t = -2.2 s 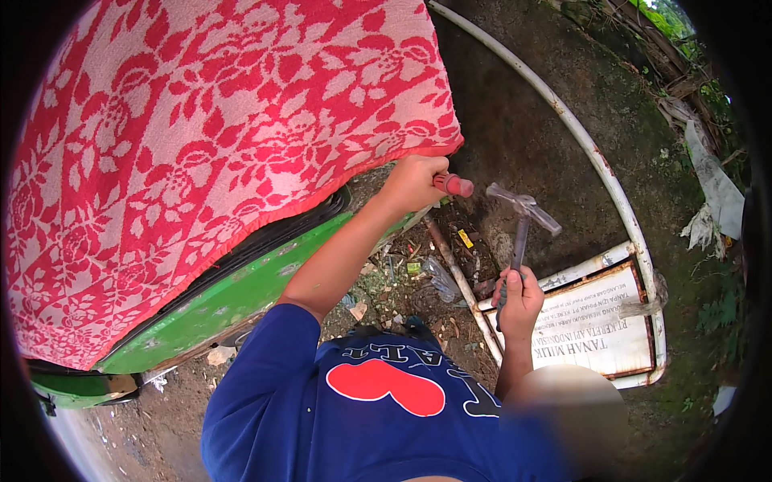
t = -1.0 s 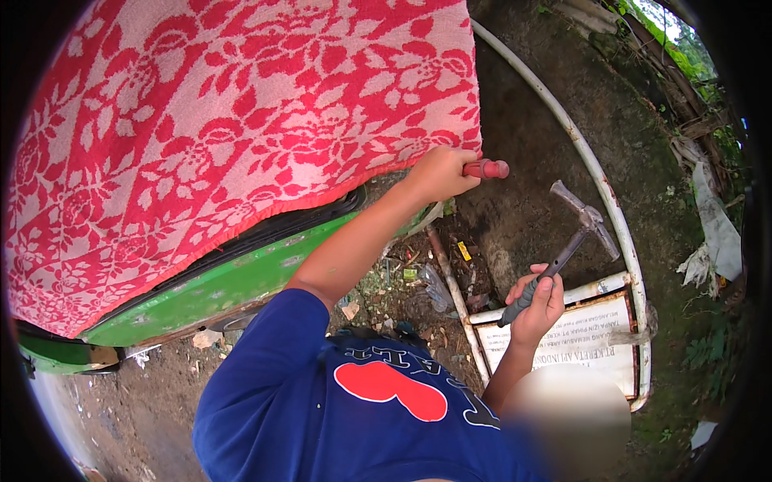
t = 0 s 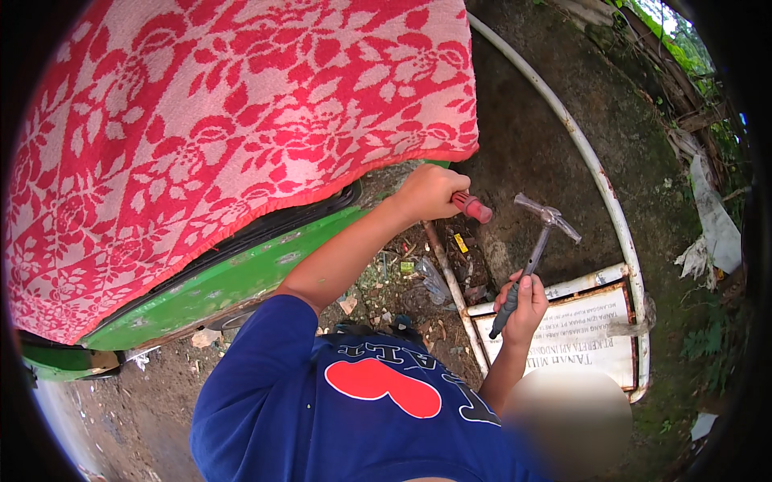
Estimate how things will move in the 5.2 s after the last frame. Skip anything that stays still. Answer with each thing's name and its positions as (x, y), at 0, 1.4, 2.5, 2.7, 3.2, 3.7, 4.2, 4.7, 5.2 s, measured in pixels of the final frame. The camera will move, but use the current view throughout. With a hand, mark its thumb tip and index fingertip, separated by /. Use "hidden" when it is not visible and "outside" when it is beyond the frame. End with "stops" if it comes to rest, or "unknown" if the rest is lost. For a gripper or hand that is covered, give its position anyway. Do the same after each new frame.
red-handled screwdriver: (463, 201) (459, 197) (469, 181) (466, 185) (420, 236) (348, 250) (323, 263) (336, 255) (368, 242)
metal hammer with dark grip: (536, 254) (544, 261) (536, 251) (529, 251) (525, 276) (484, 297) (445, 300) (457, 294) (480, 289)
left hand: (461, 203)/(453, 194) (454, 199)/(449, 189) (466, 188)/(456, 181) (461, 191)/(453, 183) (435, 224)/(416, 223) (380, 241)/(370, 232) (342, 261)/(339, 258) (356, 252)/(356, 246) (383, 240)/(386, 240)
right hand: (527, 277)/(513, 279) (534, 283)/(518, 285) (536, 273)/(518, 281) (531, 273)/(515, 282) (518, 296)/(500, 301) (479, 314)/(465, 320) (442, 314)/(431, 325) (455, 310)/(446, 320) (480, 301)/(472, 311)

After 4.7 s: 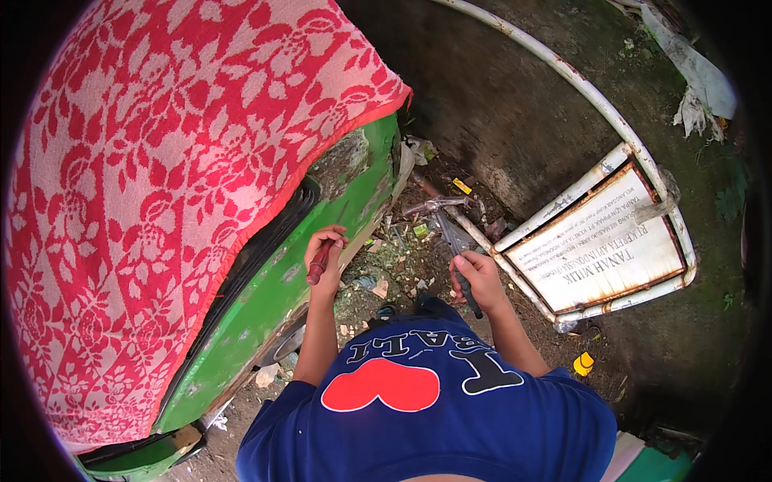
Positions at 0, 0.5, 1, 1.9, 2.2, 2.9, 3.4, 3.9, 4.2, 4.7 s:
red-handled screwdriver: (322, 254) (347, 229) (362, 219) (407, 204) (403, 204) (403, 203) (401, 194) (385, 179) (399, 208) (398, 200)
metal hammer with dark grip: (451, 242) (477, 228) (476, 215) (482, 209) (478, 205) (473, 205) (486, 212) (459, 210) (483, 210) (483, 209)
left hand: (340, 243)/(337, 237) (361, 220)/(363, 219) (371, 217)/(372, 212) (422, 197)/(400, 201) (418, 192)/(400, 199) (410, 191)/(397, 196) (410, 190)/(400, 191) (399, 180)/(389, 184) (411, 204)/(401, 204) (410, 199)/(400, 197)
right hand: (456, 259)/(452, 273) (481, 239)/(478, 253) (480, 227)/(477, 241) (486, 220)/(482, 234) (484, 216)/(480, 231) (478, 219)/(474, 230) (485, 227)/(482, 229) (472, 227)/(473, 227) (490, 226)/(483, 233) (489, 226)/(484, 234)

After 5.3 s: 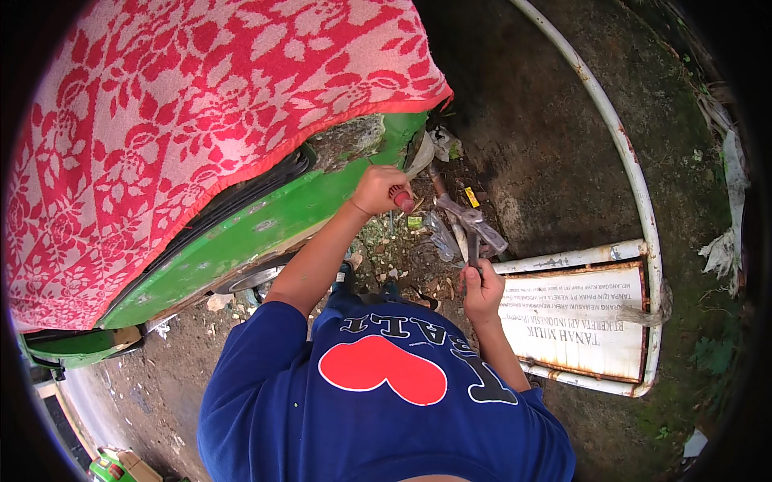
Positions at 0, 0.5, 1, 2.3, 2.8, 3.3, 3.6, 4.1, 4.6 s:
red-handled screwdriver: (398, 194) (400, 196) (397, 192) (369, 216) (359, 219) (349, 222) (341, 224) (338, 217) (333, 230)
metal hammer with dark grip: (473, 249) (470, 247) (463, 260) (454, 245) (440, 245) (433, 245) (425, 245) (421, 243) (419, 248)
left hand: (409, 199)/(402, 193) (408, 198)/(398, 193) (407, 197)/(403, 190) (382, 211)/(369, 209) (370, 208)/(353, 211) (360, 208)/(343, 212) (351, 210)/(335, 215) (354, 217)/(338, 212) (341, 216)/(327, 222)
right hand: (465, 267)/(463, 268) (465, 267)/(461, 270) (455, 278)/(456, 276) (451, 265)/(449, 271) (438, 266)/(438, 265) (432, 264)/(432, 267) (425, 264)/(425, 269) (422, 264)/(421, 268) (418, 269)/(418, 268)

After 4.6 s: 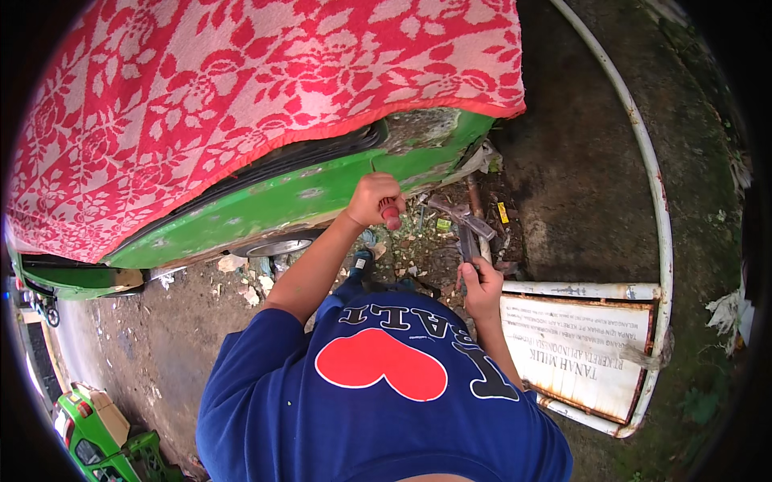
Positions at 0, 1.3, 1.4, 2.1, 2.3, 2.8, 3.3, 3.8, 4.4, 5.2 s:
red-handled screwdriver: (388, 210) (385, 182) (385, 205) (389, 206) (391, 206) (390, 209) (388, 203) (399, 203) (363, 169) (360, 169)
metal hammer with dark grip: (467, 245) (447, 247) (458, 253) (463, 245) (460, 249) (463, 246) (458, 246) (468, 243) (466, 225) (476, 236)
left hand: (399, 198)/(385, 200) (396, 182)/(382, 185) (396, 201)/(383, 202) (402, 199)/(387, 198) (406, 203)/(391, 199) (403, 206)/(389, 201) (402, 196)/(386, 197) (413, 204)/(403, 198) (375, 164)/(369, 174) (369, 167)/(364, 171)
right hand: (463, 265)/(460, 264) (451, 265)/(453, 263) (456, 272)/(457, 270) (461, 264)/(460, 263) (457, 267)/(458, 262) (462, 265)/(461, 268) (458, 265)/(457, 265) (465, 262)/(463, 261) (464, 245)/(458, 249) (474, 257)/(467, 260)

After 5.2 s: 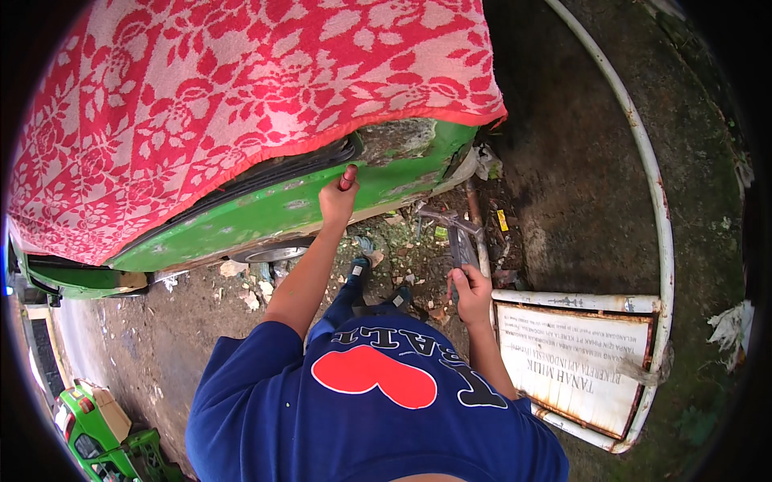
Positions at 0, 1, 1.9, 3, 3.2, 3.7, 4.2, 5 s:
red-handled screwdriver: (346, 181) (344, 192) (268, 247) (248, 246) (196, 254) (174, 219) (179, 211) (194, 191)
metal hammer with dark grip: (457, 249) (451, 255) (399, 260) (369, 253) (353, 252) (337, 243) (304, 249) (253, 273)
left hand: (354, 179)/(351, 182) (351, 193)/(344, 197) (285, 239)/(272, 248) (264, 240)/(248, 243) (214, 239)/(204, 247) (187, 212)/(182, 214) (191, 209)/(187, 209) (200, 197)/(199, 190)
right hand: (454, 271)/(448, 274) (447, 279)/(442, 280) (381, 280)/(382, 278) (355, 275)/(356, 273) (341, 276)/(342, 275) (328, 271)/(330, 266) (300, 276)/(299, 270) (247, 294)/(247, 289)

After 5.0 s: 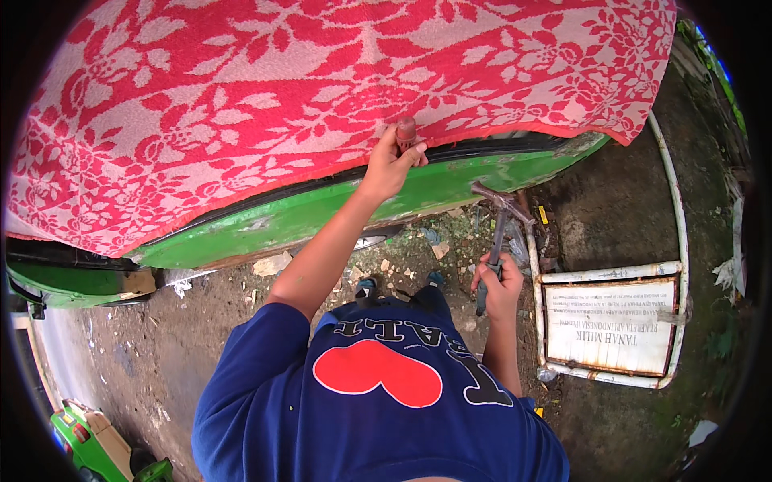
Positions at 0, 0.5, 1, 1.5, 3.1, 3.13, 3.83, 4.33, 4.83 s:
red-handled screwdriver: (405, 137) (408, 132) (406, 132) (392, 135) (386, 141) (386, 140) (394, 141) (386, 152) (388, 144)
metal hammer with dark grip: (497, 240) (493, 162) (487, 159) (486, 165) (500, 174) (499, 173) (495, 179) (460, 188) (485, 184)
left hand: (422, 146)/(417, 138) (425, 142)/(419, 133) (423, 144)/(421, 138) (415, 144)/(413, 139) (408, 147)/(408, 141) stops
right hand: (482, 266)/(482, 260) (489, 200)/(499, 157) (484, 193)/(489, 150) (485, 203)/(492, 160) (495, 210)/(504, 167) (495, 209)/(504, 167) (490, 212)/(498, 171) (468, 220)/(470, 176) (481, 221)/(490, 180)

